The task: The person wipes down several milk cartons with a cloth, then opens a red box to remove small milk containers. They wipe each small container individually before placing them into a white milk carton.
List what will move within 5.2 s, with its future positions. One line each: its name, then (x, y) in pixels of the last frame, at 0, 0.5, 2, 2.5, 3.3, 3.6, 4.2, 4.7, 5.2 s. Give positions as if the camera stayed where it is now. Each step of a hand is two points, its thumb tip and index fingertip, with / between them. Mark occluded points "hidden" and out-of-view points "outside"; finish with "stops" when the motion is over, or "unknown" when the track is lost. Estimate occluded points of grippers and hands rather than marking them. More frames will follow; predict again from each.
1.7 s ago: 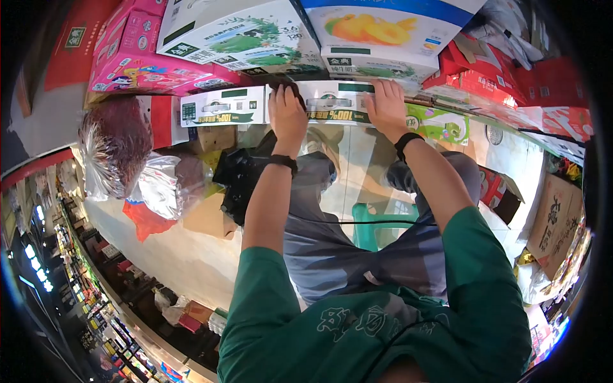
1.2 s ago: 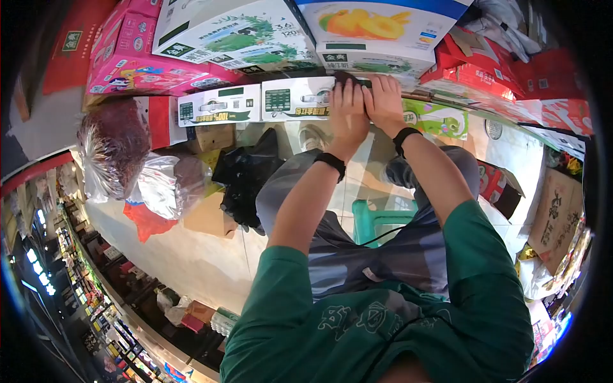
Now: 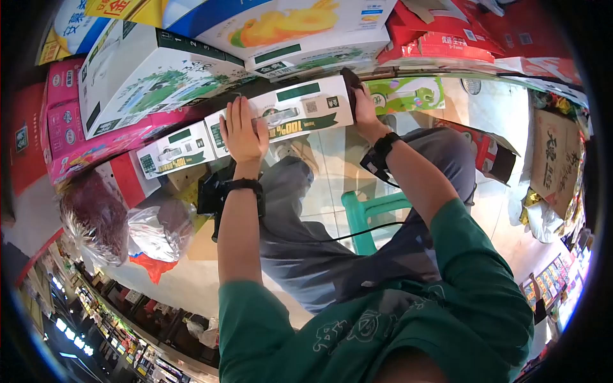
dark brown cloth: (352, 88) (350, 87) (301, 88) (303, 88) (313, 88) (307, 87) (308, 86) (360, 67) (469, 104)
white and green milk carton: (175, 151) (175, 151) (175, 151) (175, 151) (181, 144) (179, 149) (174, 185) (203, 193) (317, 144)
left hand: (260, 120)/(244, 98) (260, 119)/(246, 98) (255, 125)/(239, 101) (231, 127)/(219, 109) (166, 148)/(165, 146) (173, 144)/(172, 150) (129, 198)/(132, 202) (110, 232)/(124, 255) (260, 102)/(243, 127)
right hand: (354, 87)/(348, 81) (350, 88)/(344, 84) (311, 109)/(301, 94) (312, 108)/(302, 93) (319, 109)/(311, 94) (313, 115)/(304, 96) (312, 113)/(305, 96) (368, 73)/(369, 58) (478, 99)/(472, 83)

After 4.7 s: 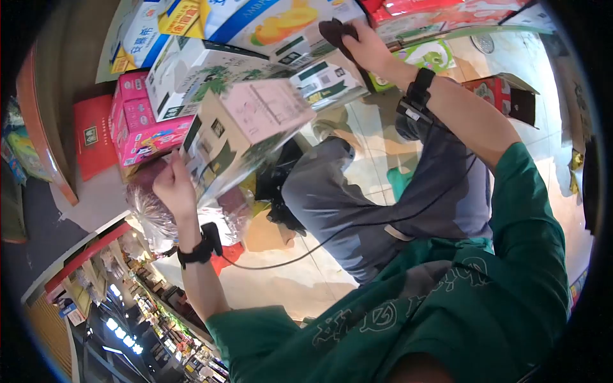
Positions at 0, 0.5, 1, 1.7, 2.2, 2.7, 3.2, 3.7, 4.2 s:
dark brown cloth: (338, 36) (422, 29) (400, 28) (336, 17) (244, 92) (216, 117) (304, 38) (236, 96) (238, 114)
white and green milk carton: (239, 129) (313, 89) (307, 85) (298, 86) (280, 99) (273, 102) (275, 103) (272, 110) (266, 109)
left hand: (173, 151)/(179, 176) (263, 63)/(261, 84) (239, 110)/(230, 93) (232, 111)/(224, 93) (198, 127)/(200, 114) (192, 130)/(198, 116) (204, 119)/(209, 114) (200, 124)/(209, 118) (208, 118)/(201, 113)
right hand: (342, 38)/(344, 29) (422, 21)/(418, 13) (402, 17)/(394, 9) (337, 11)/outside (249, 112)/(238, 98) (221, 141)/(209, 131) (309, 50)/(297, 33) (246, 110)/(232, 96) (281, 95)/(255, 57)

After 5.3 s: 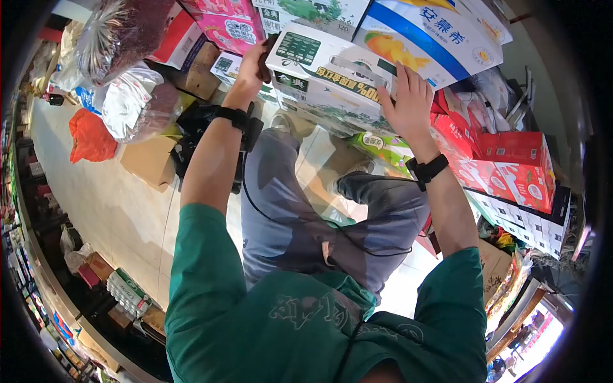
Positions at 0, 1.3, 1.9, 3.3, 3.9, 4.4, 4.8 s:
dark brown cloth: (267, 57) (270, 58) (328, 46) (292, 98) (389, 132) (310, 98) (333, 90)
white and green milk carton: (333, 79) (338, 81) (359, 83) stops
left hand: (262, 44)/(274, 37) (255, 47)/(270, 45) (367, 69)/(365, 55) (276, 89)/(280, 83) (389, 123)/(399, 116) (298, 80)/(309, 77) (316, 74)/(329, 68)
right hand: (381, 88)/(401, 64) (382, 89)/(402, 65) (395, 84)/(410, 65) (418, 89)/(416, 85) (413, 88)/(412, 84) stops

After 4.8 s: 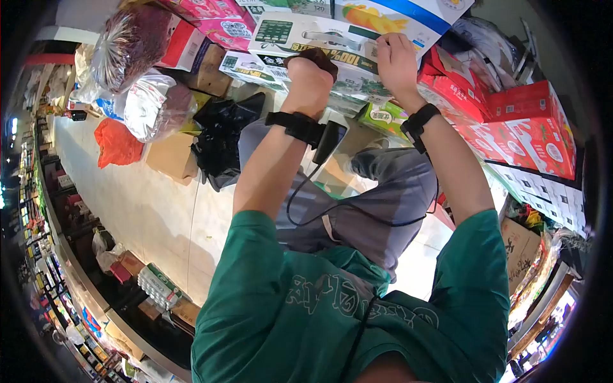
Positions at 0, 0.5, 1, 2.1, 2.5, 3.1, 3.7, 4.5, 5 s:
dark brown cloth: (314, 63) (372, 92) (350, 93) (327, 27) (348, 38) (358, 44) (402, 86) (415, 60) (392, 120)
white and green milk carton: (326, 53) (323, 52) (322, 50) (335, 50) (329, 46) (330, 47) (340, 51) (346, 47) (336, 67)
left hand: (296, 52)/(307, 44) (361, 85)/(367, 76) (345, 85)/(352, 78) (353, 41)/(357, 32) (367, 39)/(371, 27) (317, 16)/(313, 7) (318, 29)/(318, 15) (315, 28)/(317, 14) (312, 13)/outside
right hand: (383, 45)/(382, 42) (379, 44)/(380, 40) (372, 49)/(377, 42) (355, 62)/(371, 28) (363, 65)/(380, 20) (359, 62)/(361, 35) (402, 79)/(403, 72) (416, 51)/(411, 48) (379, 115)/(389, 110)

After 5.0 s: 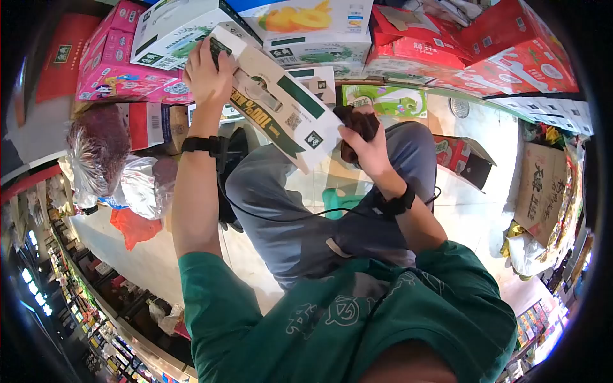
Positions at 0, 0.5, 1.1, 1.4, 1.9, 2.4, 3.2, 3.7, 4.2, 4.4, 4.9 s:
dark brown cloth: (356, 129) (329, 158) (304, 145) (260, 81) (307, 139) (273, 90) (311, 146) (242, 42) (313, 149) (317, 159) (329, 142)
white and green milk carton: (273, 101) (264, 112) (257, 115) (264, 120) (263, 113) (264, 114) (260, 113) (263, 115) (262, 112) (262, 112) (265, 116)
left hand: (224, 53)/(208, 37) (240, 43)/(210, 32) (222, 54)/(207, 40) (219, 56)/(208, 40) (218, 52)/(209, 39) (220, 53)/(210, 38) (220, 52)/(211, 38) (222, 53)/(210, 39) (220, 50)/(211, 37) (218, 50)/(211, 37) (239, 54)/(204, 40)
right hand: (340, 132)/(349, 118) (316, 165)/(324, 147) (294, 152)/(298, 131) (251, 84)/(258, 64) (294, 141)/(298, 122) (258, 91)/(268, 79) (297, 147)/(303, 132) (225, 41)/(237, 25) (301, 150)/(307, 133) (304, 159)/(310, 144) (316, 129)/(323, 129)

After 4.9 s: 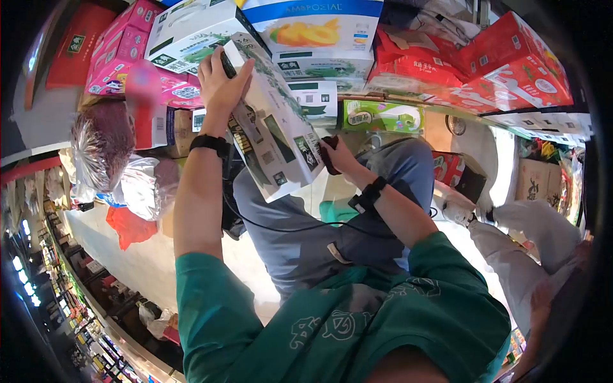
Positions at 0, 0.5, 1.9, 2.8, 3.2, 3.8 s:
dark brown cloth: (329, 153) (307, 143) (317, 166) (314, 158) (310, 152) (252, 68)
white and green milk carton: (271, 124) (266, 123) (274, 138) (270, 135) (267, 130) (264, 139)
left hand: (252, 63)/(218, 47) (245, 63)/(216, 48) (255, 74)/(256, 66) (257, 62)/(232, 49) (251, 63)/(235, 49) (231, 68)/(227, 59)
right hand: (318, 140)/(324, 140) (298, 145)/(302, 130) (311, 153)/(314, 153) (309, 147)/(309, 144) (305, 142)/(306, 137) (247, 72)/(250, 57)

